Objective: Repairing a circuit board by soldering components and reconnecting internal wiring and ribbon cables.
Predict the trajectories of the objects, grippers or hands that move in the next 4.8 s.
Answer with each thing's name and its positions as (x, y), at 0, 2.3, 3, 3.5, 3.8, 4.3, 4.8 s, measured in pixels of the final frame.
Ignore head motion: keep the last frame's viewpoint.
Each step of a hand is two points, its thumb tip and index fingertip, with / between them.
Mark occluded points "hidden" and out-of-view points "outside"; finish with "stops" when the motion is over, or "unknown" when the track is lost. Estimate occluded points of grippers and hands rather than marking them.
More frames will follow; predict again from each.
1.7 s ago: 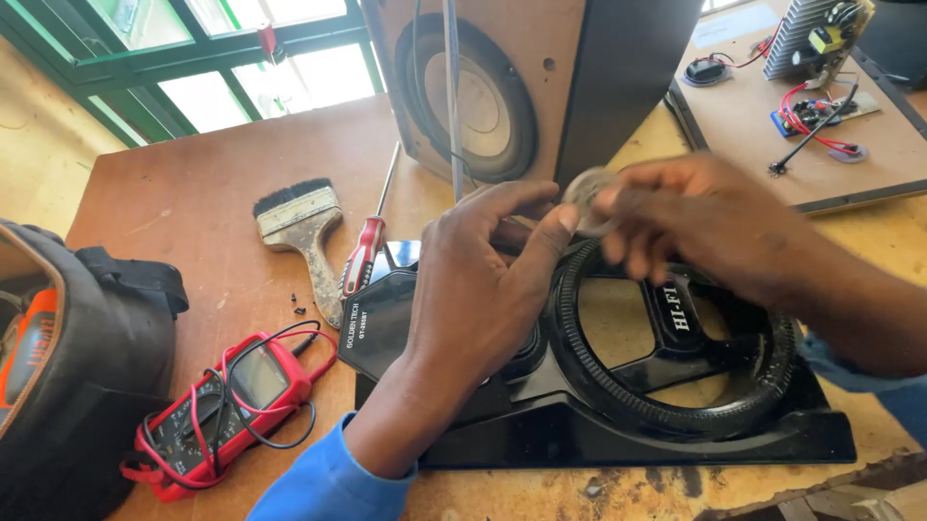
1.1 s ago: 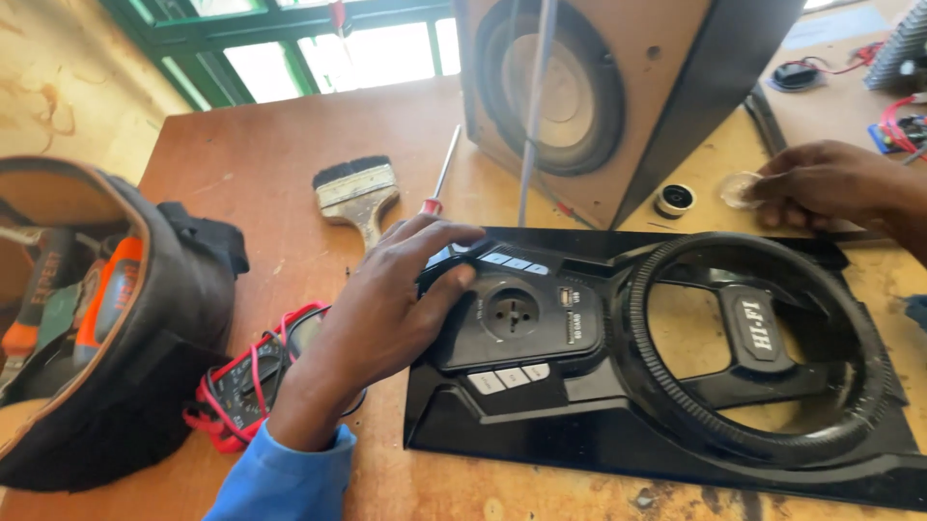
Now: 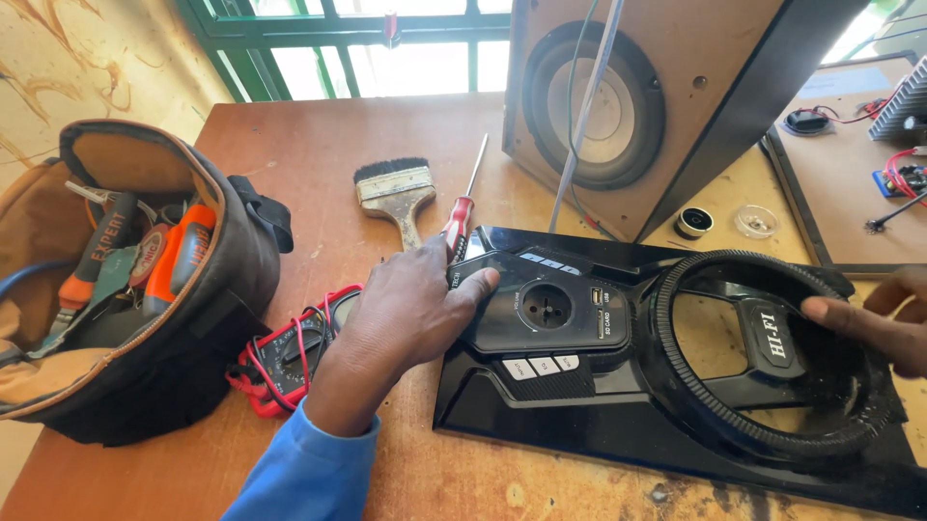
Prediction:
stars-and-stripes screwdriver: (462, 211) (462, 211) (462, 211) (438, 193) (196, 142) (111, 220) (115, 233)
green and brown display circuit board: hidden (517, 334) (500, 332) (493, 328) (503, 330) (513, 338) (505, 333)
left hand: (495, 270)/(458, 242) (460, 345)/(451, 330) (430, 226)/(418, 217) (448, 219)/(415, 226) (206, 202)/(192, 239) (133, 266)/(114, 297) unknown
right hand: (802, 303)/(864, 317) (734, 389)/(705, 305) (488, 399)/(493, 307) (477, 394)/(509, 326) (500, 405)/(496, 296) (503, 335)/(488, 288) (492, 366)/(491, 281)

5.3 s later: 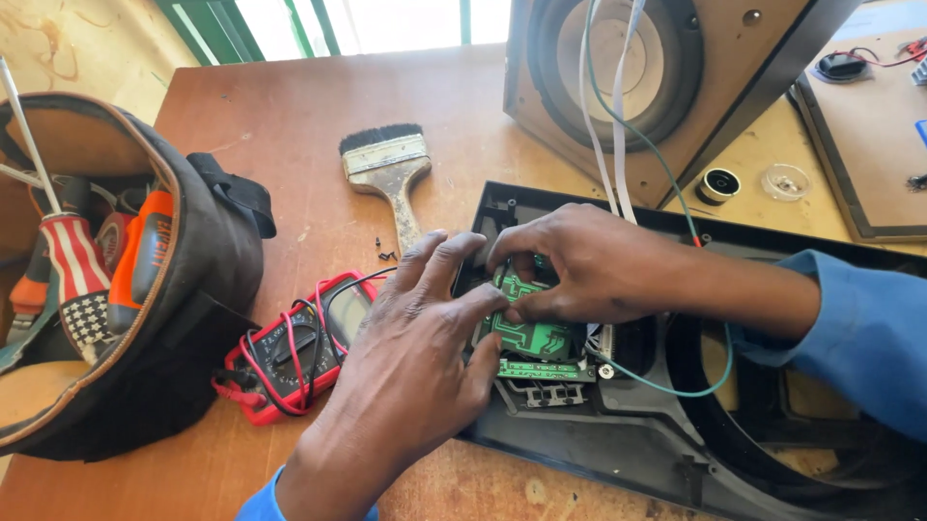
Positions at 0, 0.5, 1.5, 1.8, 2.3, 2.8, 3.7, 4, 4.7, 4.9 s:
green and brown display circuit board: (536, 318) (527, 317) (528, 313) (529, 308) (546, 286) (542, 287) (560, 262) (554, 271) (541, 268) (537, 272)
left hand: (493, 335)/(505, 315) (485, 350)/(490, 312) (480, 282)/(472, 279) (477, 261)/(477, 273) (504, 273)/(517, 245) (488, 306)/(513, 245) (522, 277)/(538, 180) (528, 285)/(548, 267) (523, 249)/(500, 260) (519, 244)/(496, 259)
right hand: (509, 315)/(492, 276) (512, 298)/(488, 252) (513, 307)/(495, 256) (526, 305)/(513, 253) (545, 255)/(523, 239) (546, 248)/(528, 244) (582, 212)/(552, 193) (544, 225)/(533, 213) (601, 263)/(590, 252) (589, 292)/(582, 290)

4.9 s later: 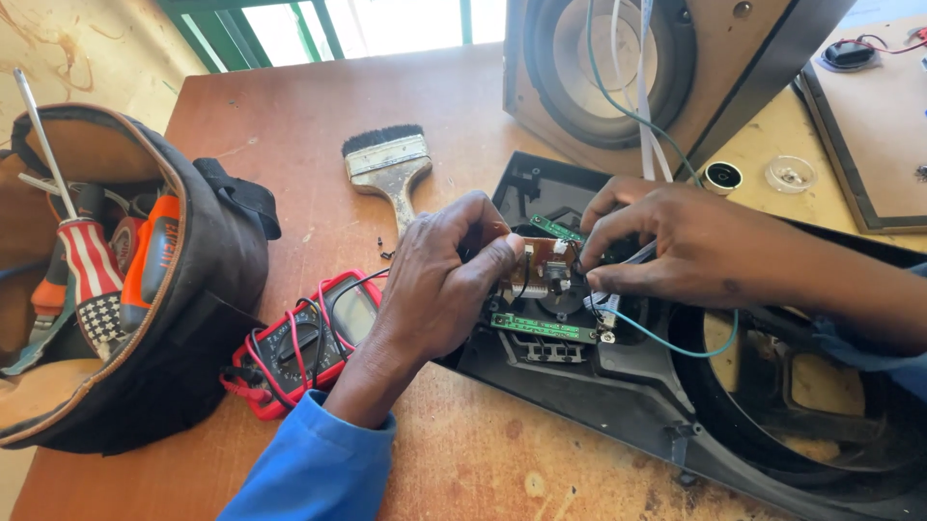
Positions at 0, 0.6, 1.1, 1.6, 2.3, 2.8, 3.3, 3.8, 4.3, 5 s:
white ribbon cable: (647, 148) (647, 148) (647, 148) (647, 148) (647, 148) (647, 148) (606, 174) (588, 176) (627, 177) (646, 173)
left hand: (517, 241)/(495, 256) (518, 240)/(508, 243) (515, 280)/(516, 253) (517, 277)/(523, 249) (515, 286)/(519, 258) (516, 277)/(515, 260) (515, 277)/(510, 264) (519, 282)/(511, 267) (507, 283)/(506, 268) (527, 278)/(521, 263)
right hand: (588, 287)/(583, 285) (566, 290)/(571, 301) (566, 291)/(575, 302) (565, 290)/(576, 296) (577, 286)/(578, 297) (582, 305)/(588, 310) (580, 300)/(626, 308) (580, 305)/(607, 317) (623, 306)/(650, 321) (580, 296)/(589, 297)

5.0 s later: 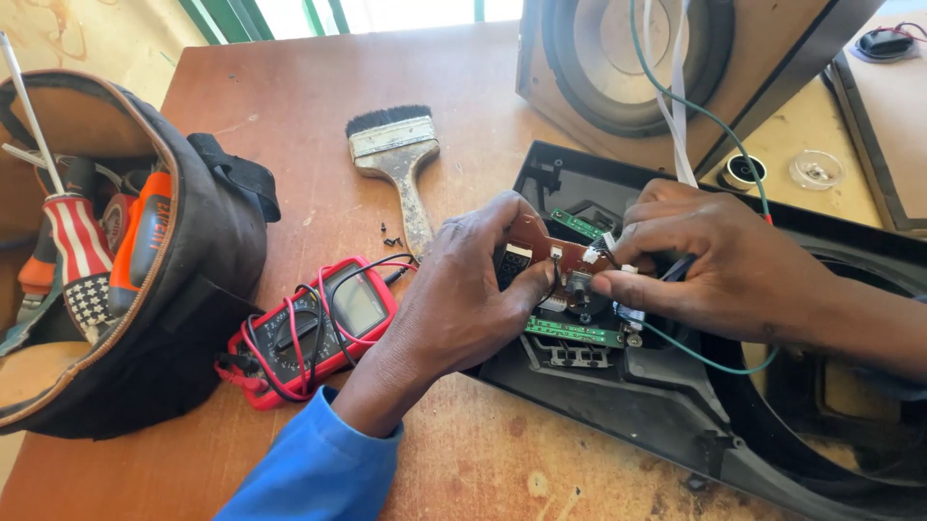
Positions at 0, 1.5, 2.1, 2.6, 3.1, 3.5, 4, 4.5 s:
white ribbon cable: (681, 152) (681, 152) (681, 152) (681, 152) (681, 152) (681, 152) (681, 152) (717, 221)
left hand: (546, 270)/(542, 254) (542, 283)/(543, 257) (539, 285)/(540, 258) (596, 302)/(569, 293) (582, 306)/(562, 293) (580, 293)/(555, 288) (581, 282)/(559, 271) (588, 281)/(562, 277)
right hand: (601, 291)/(608, 292) (603, 275)/(601, 269) (599, 272)/(605, 269) (589, 300)/(592, 282) (586, 291)/(592, 274) (616, 276)/(620, 268) (648, 255)/(586, 256) (781, 104)/(631, 125)

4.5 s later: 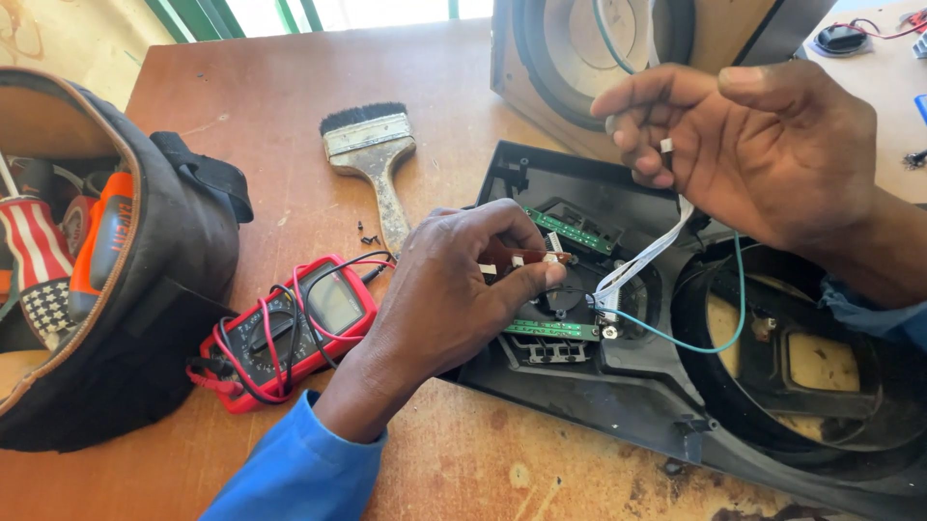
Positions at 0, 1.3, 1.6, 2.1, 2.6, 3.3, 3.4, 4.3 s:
green and brown display circuit board: (519, 263) (521, 245) (533, 229) (530, 225) (546, 265) (509, 242) (511, 244) (536, 243)
white ribbon cable: (681, 205) (639, 146) stops
left hand: (562, 269)/(536, 265) (525, 206)/(525, 217) (518, 239)/(523, 201) (493, 246)/(523, 180) (462, 283)/(525, 280) (462, 252)/(474, 213) (471, 249)/(464, 223) (513, 240)/(477, 218)
right hand: (736, 90)/(599, 115) (560, 236)/(549, 232) (572, 225)/(563, 226) (577, 230)/(567, 227) (590, 306)/(581, 276) (568, 257)/(547, 199) (558, 258)/(534, 190) (577, 211)/(531, 195)

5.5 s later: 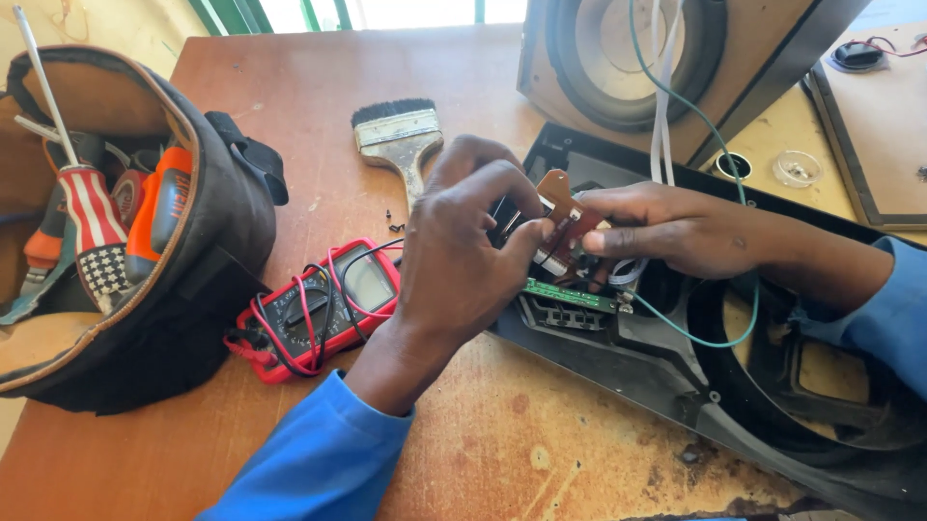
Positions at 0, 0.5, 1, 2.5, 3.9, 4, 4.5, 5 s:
green and brown display circuit board: (550, 224) (557, 210) (568, 212) (551, 251) (545, 263) stops
worn paintbrush: (401, 149) (401, 149) (401, 149) (401, 149) (394, 162) (396, 163) (356, 123) hidden
left hand: (546, 226)/(533, 218) (562, 221)/(550, 234) (565, 240)/(571, 234) (509, 236)/(538, 212) (490, 268)/(539, 229) (491, 266)/(539, 226) (483, 261)/(543, 218) (515, 262)/(542, 222)
right hand: (586, 244)/(539, 248) (576, 261)/(542, 223) (586, 260)/(546, 227) (583, 271)/(525, 248) (432, 191)/(399, 219) (443, 195)/(407, 219) (397, 131)/(381, 128) unknown

